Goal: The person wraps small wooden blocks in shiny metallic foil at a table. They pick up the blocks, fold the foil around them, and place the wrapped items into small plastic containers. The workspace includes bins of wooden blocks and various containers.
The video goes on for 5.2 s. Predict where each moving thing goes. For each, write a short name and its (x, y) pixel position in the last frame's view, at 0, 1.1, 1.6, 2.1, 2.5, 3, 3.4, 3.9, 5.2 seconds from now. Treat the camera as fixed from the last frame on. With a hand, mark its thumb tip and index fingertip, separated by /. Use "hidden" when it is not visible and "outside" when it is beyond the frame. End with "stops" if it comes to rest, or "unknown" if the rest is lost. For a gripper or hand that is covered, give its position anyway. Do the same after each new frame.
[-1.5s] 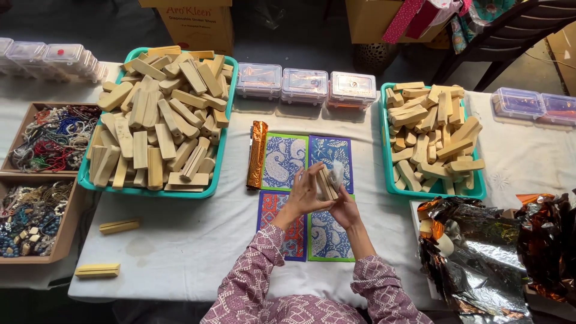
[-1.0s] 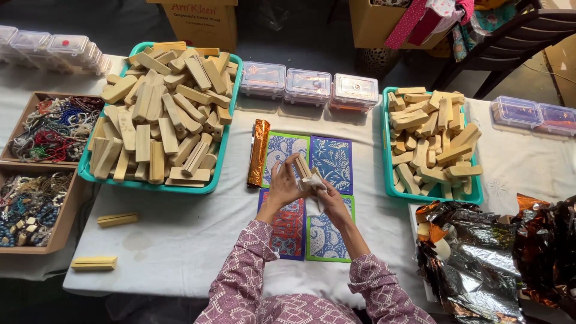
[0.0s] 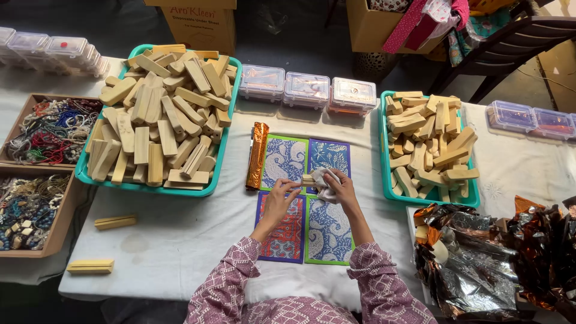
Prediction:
pale grooved wooden block: (311, 180) (307, 188) (315, 179) (311, 185) (319, 191) (317, 193) (297, 190) (299, 191) (288, 191)
small white cloth: (326, 184) (322, 192) (315, 191) (329, 191) (336, 189) (325, 192) (310, 201) (310, 188) (313, 198)
left hand: (300, 192)/(298, 182) (299, 187)/(298, 171) (306, 197)/(307, 189) (297, 184)/(298, 176) (308, 204)/(309, 190) (318, 215)/(316, 207) (303, 206)/(293, 176) (306, 207)/(299, 170) (309, 200)/(288, 171)
right hand: (326, 175)/(324, 173) (324, 186)/(318, 187) (318, 186)/(318, 179) (328, 185)/(324, 185) (337, 181)/(336, 177) (326, 185)/(321, 178) (307, 195)/(302, 194) (316, 195)/(316, 177) (316, 192)/(313, 187)

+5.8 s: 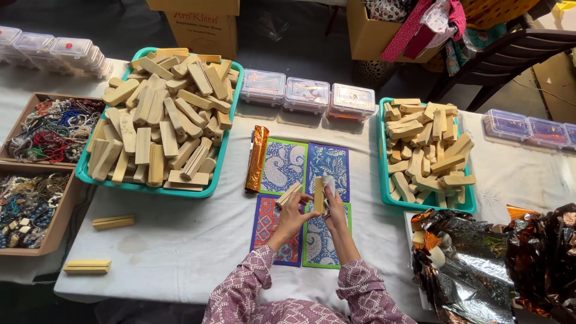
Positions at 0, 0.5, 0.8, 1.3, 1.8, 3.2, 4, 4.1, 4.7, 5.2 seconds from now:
yellowish grooved wooden block: (319, 195) (310, 199) (317, 194) (313, 189) (315, 197) (313, 191) (290, 200) (290, 200) (324, 196) (324, 192)
small white cloth: (328, 187) (324, 192) (320, 199) (322, 195) (329, 197) (324, 198) (413, 173) (413, 171) (403, 179) (403, 179)
left hand: (320, 215)/(314, 201) (307, 203)/(301, 185) (312, 204)/(304, 197) (315, 208)/(296, 184) (313, 204)/(308, 195) (315, 209)/(301, 187) (287, 198)/(279, 187) (287, 197)/(279, 187) (305, 210)/(306, 197) (284, 198)/(278, 186)
right hand: (330, 187)/(325, 184) (325, 193)/(320, 192) (334, 189)/(320, 186) (319, 195)/(316, 190) (330, 190)/(323, 189) (320, 198)/(316, 196) (394, 173)/(417, 170) (397, 174)/(424, 170) (315, 199)/(323, 192) (323, 196)/(326, 191)

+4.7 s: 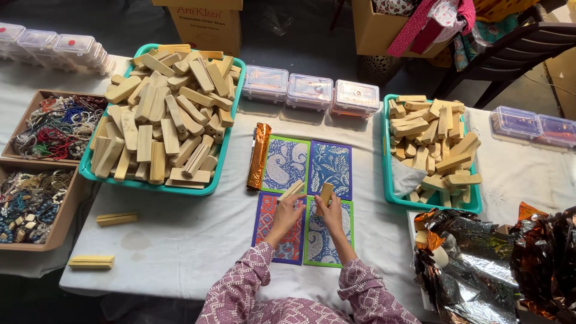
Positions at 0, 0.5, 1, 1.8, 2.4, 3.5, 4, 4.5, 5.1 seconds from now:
pale grooved wooden block: (292, 191) (287, 186) (308, 187) (307, 188) (310, 189) stops
yellowish grooved wooden block: (326, 194) (325, 190) (315, 189) (314, 189) (317, 190) (310, 191) stops
left hand: (306, 208)/(307, 195) (286, 196)/(279, 184) (307, 198)/(303, 185) (311, 201)/(303, 185) (312, 204)/(305, 183) (300, 198)/(302, 185) (301, 204)/(294, 179) (293, 211)/(286, 196) (290, 211)/(285, 196)
right hand: (316, 197)/(325, 190) (325, 193)/(327, 189) (317, 188)/(311, 186) (312, 191)/(308, 190) (313, 192)/(318, 184) (318, 202)/(315, 187) (335, 200)/(348, 182) (447, 231)/(464, 234) (430, 234)/(441, 231)

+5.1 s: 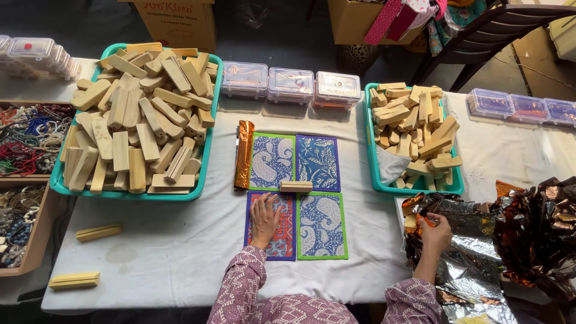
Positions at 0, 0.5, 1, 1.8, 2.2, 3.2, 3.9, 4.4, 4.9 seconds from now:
left hand: (281, 208)/(274, 194) (280, 208)/(274, 195) (280, 208)/(275, 195) (281, 207)/(275, 195) (280, 208)/(275, 195) (281, 207)/(275, 195) (281, 206)/(275, 194) (279, 199)/(273, 188) (384, 203)/(383, 193)
right hand: (419, 218)/(430, 215) (425, 205)/(433, 201) (450, 211)/(464, 210) (429, 209)/(437, 217) (434, 200)/(437, 209) (459, 195)/(461, 205) (439, 219)/(445, 219) (457, 196)/(467, 200) (417, 208)/(442, 197)

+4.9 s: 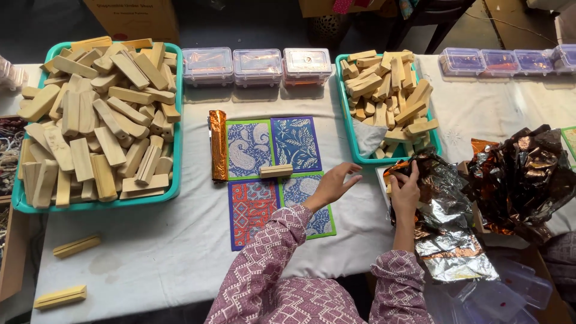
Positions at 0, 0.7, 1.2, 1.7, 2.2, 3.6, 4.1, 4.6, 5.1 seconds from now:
copper and silver foil sheet: hidden (425, 187) (424, 186) (419, 179) (367, 136) (295, 154) (275, 154) (262, 156) (260, 156)
left hand: (359, 177)/(357, 167) (406, 169)/(392, 162) (384, 163)/(381, 164) (391, 166)/(391, 166) (331, 125)/(332, 127) (283, 178)/(280, 147) (262, 172)/(262, 161) (242, 189)/(249, 175) (248, 195)/(254, 185)
right hand: (392, 176)/(414, 162) (397, 184)/(398, 178) (395, 175)/(396, 165) (399, 187)/(403, 173) (400, 179)/(404, 165) (288, 156)/(285, 150) (274, 146)/(273, 141) (288, 159)/(287, 152) (287, 175)/(284, 162)

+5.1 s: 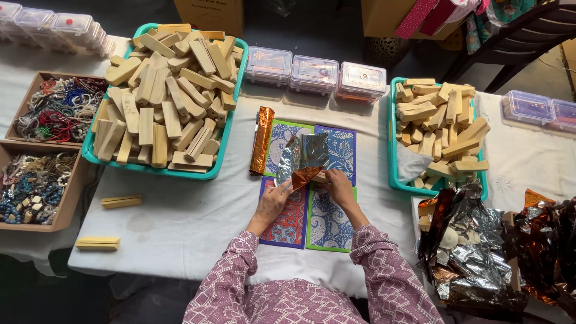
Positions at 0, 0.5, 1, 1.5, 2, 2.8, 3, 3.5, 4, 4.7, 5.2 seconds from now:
pale grooved wooden block: (320, 177) (347, 157) (309, 186) (304, 181) (309, 195) (309, 196) (309, 197) (307, 197) (308, 196) (310, 196) (306, 193)
yellowish grooved wooden block: (321, 175) (352, 154) (311, 183) (307, 178) (310, 191) (310, 192) (310, 193) (308, 194) stops
copper and silver foil sheet: (303, 160) (299, 164) (302, 175) (308, 176) (310, 177) (308, 172) stops
left hand: (283, 196)/(292, 187) (308, 209)/(307, 195) (310, 210)/(298, 188) (297, 198)/(288, 172) (298, 200)/(301, 183) (297, 202)/(303, 185) (297, 204)/(302, 187) (300, 208)/(302, 185) (296, 212)/(294, 207) (297, 202)/(297, 196) (291, 195)/(286, 189)
right hand: (324, 185)/(324, 172) (347, 168)/(353, 157) (312, 195)/(317, 187) (309, 192)/(312, 185) (312, 202)/(315, 190) (315, 204)/(317, 187) (314, 207)/(317, 189) (312, 207)/(316, 189) (313, 206)/(317, 188) (310, 214)/(312, 185) (314, 199)/(315, 186)

